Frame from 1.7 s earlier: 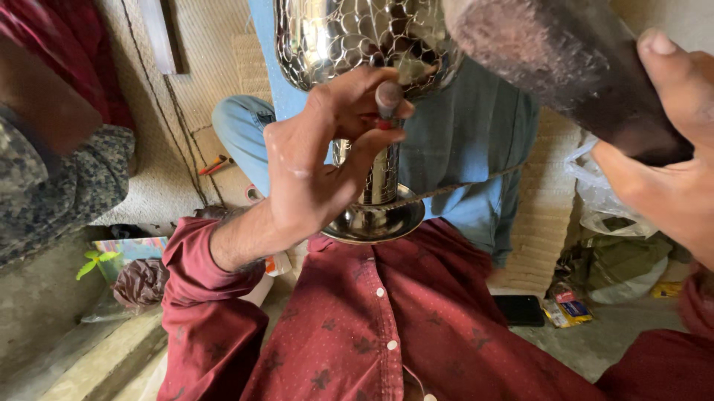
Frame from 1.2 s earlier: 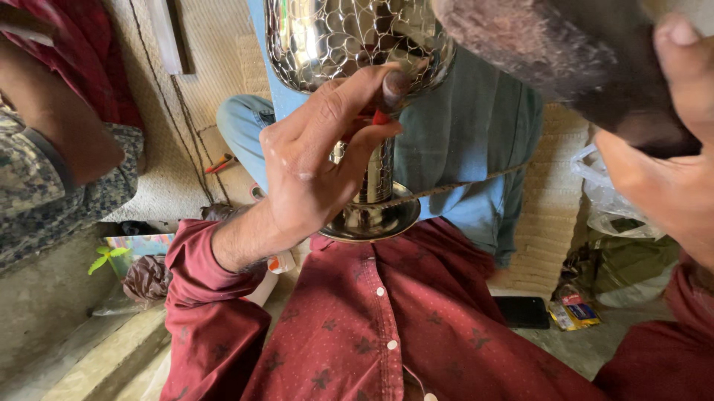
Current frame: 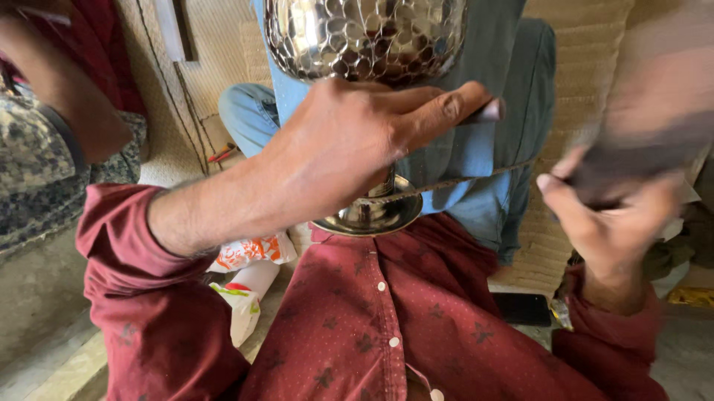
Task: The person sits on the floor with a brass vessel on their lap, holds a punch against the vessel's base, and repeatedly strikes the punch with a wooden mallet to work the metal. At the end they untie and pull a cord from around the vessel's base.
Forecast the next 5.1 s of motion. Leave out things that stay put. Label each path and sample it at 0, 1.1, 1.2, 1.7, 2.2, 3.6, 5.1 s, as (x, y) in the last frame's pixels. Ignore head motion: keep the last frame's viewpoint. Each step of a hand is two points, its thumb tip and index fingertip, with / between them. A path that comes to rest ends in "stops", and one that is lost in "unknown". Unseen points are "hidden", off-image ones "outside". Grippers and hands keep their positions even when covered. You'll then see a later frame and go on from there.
metal punch with red band: (484, 111) (487, 129) (487, 129) (484, 159) (494, 154) (460, 89) (391, 86)
dark wooden mallet: (647, 128) (621, 111) (627, 155) (626, 213) (573, 164) (653, 105) (662, 61)
left hand: (402, 131)/(489, 80) (393, 138)/(485, 98) (402, 144)/(489, 100) (415, 154)/(494, 128) (431, 148)/(504, 129) (382, 128)/(431, 74) (390, 106)/(384, 64)
right hand: (555, 177)/(658, 144) (531, 177)/(599, 145) (529, 185)/(591, 164) (531, 193)/(589, 181) (512, 198)/(559, 186) (590, 148)/(644, 93) (638, 145)/(629, 74)

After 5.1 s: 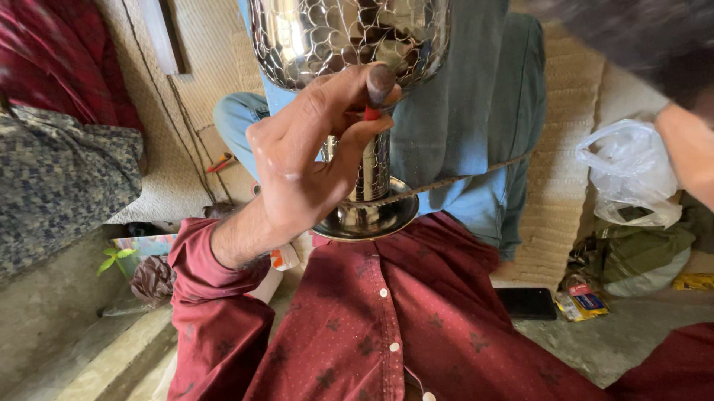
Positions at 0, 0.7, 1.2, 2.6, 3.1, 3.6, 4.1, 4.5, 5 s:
metal punch with red band: (378, 89) (354, 112) hidden (484, 108) (479, 149) (495, 139) (491, 157) (468, 98) (308, 92)
dark wooden mallet: (647, 50) (504, 63) (473, 94) (616, 141) (594, 144) (556, 152) (593, 191) (564, 153) (610, 49)
left hand: (379, 109)/(369, 68) (375, 112)/(343, 102) (372, 122)/(340, 102) (401, 135)/(475, 77) (407, 144)/(480, 119) (441, 144)/(475, 121) (439, 145)/(476, 132) (381, 115)/(445, 87) (349, 114)/(287, 66)
right hand: (630, 134)/(615, 65) (617, 123)/(615, 59) (607, 119)/(603, 76) (534, 165)/(598, 132) (496, 195)/(552, 166) (492, 196)/(560, 170) (497, 199)/(591, 201) (501, 194)/(567, 166) (610, 124)/outside

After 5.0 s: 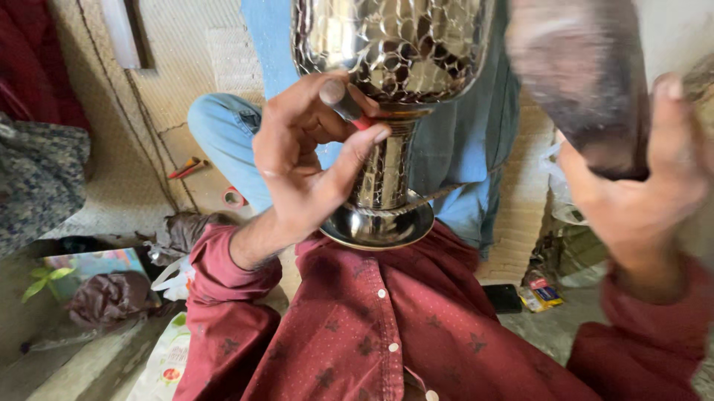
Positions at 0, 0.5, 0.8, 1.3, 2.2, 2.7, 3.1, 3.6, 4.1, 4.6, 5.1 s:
metal punch with red band: (346, 106) (367, 105) (381, 105) (404, 104) (510, 151) (508, 146) (478, 112) (402, 98) (379, 134) (380, 93) (362, 111)
dark wooden mallet: (586, 84) (427, 44) (335, 69) (540, 43) (682, 158) (691, 172) outside (622, 122) (524, 83) outside (511, 38)
left hand: (379, 128)/(332, 81) (382, 147)/(328, 113) (371, 167)/(324, 129) (406, 129)/(393, 83) (430, 146)/(514, 116) (425, 149)/(504, 108) (404, 145)/(454, 84) (395, 127)/(380, 76) (393, 139)/(362, 105) (394, 129)/(377, 65) (388, 128)/(338, 90)
right hand: (580, 143)/(673, 93) (625, 135)/(587, 52) (660, 134)/(546, 80) (646, 121)/(631, 15) (601, 194)/(710, 169) (613, 182)/(680, 159) (642, 169)/(659, 157) (649, 111)/(657, 83) (658, 67)/(645, 46) (602, 24)/(583, 9) (667, 62)/(630, 56)

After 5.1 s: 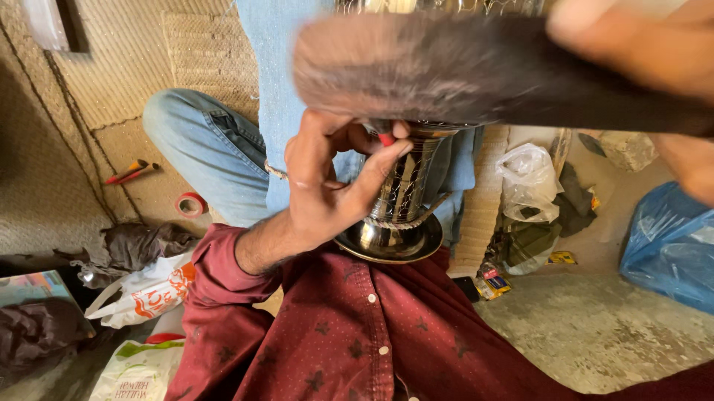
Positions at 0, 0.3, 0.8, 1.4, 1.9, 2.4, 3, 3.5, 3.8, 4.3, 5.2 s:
metal punch with red band: (383, 131) (364, 125) (373, 126) (385, 128) (394, 140) (455, 170) (444, 167) (457, 157) (456, 161) (445, 150) (371, 148)
dark wooden mallet: (491, 72) (469, 57) (465, 111) (594, 53) (489, 90) (592, 123) (554, 139) (571, 150) (569, 194) (509, 120) (462, 110)
left hand: (402, 146)/(366, 112) (399, 147)/(351, 117) (384, 157)/(330, 119) (403, 150)/(386, 111) (399, 155)/(389, 123) (387, 174)/(444, 150) (392, 166)/(445, 149) (403, 159)/(451, 141) (397, 166)/(455, 142) (376, 159)/(436, 135) (381, 154)/(371, 136)
right hand: (603, 106)/(577, 97) (596, 93)/(566, 87) (600, 123)/(565, 131) (559, 83)/(541, 89) (568, 116)/(567, 115) (574, 164)/(584, 165) (551, 186)/(602, 156) (530, 178)/(561, 164) (543, 187)/(561, 187) (536, 175)/(541, 149) (549, 161)/(541, 111)

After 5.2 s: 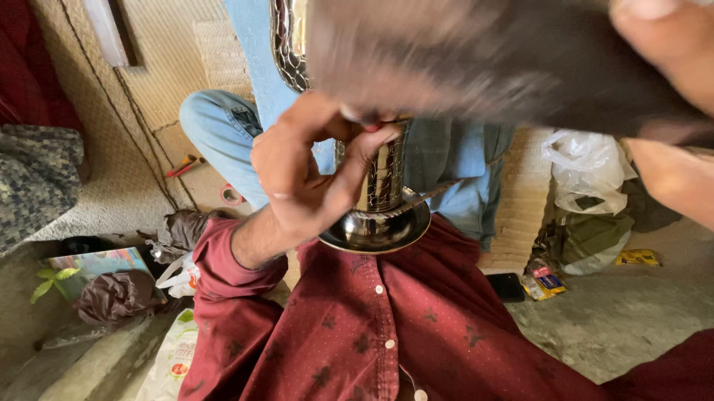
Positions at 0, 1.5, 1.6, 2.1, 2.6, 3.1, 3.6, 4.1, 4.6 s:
metal punch with red band: (364, 118) (377, 111) (402, 107) (445, 111) (328, 99) (378, 103) (431, 107) (386, 112) (219, 100)
dark wooden mallet: (502, 67) (484, 84) (499, 81) (511, 106) (519, 68) (476, 67) (635, 40) (557, 65) outside
left hand: (382, 126)/(358, 101) (377, 117)/(395, 84) (384, 117)/(405, 95) (384, 121)/(451, 84) (362, 115)/(322, 76) (388, 120)/(370, 96) (380, 123)/(421, 85) (393, 113)/(399, 72) (259, 114)/(219, 86)
right hand: (631, 126)/(620, 55) (564, 124)/(592, 70) (547, 122)/(591, 74) (546, 149)/(601, 113) (583, 115)/(616, 69) (616, 114)/(593, 75) (666, 124)/(662, 62) (651, 123)/(661, 64) (624, 72)/outside

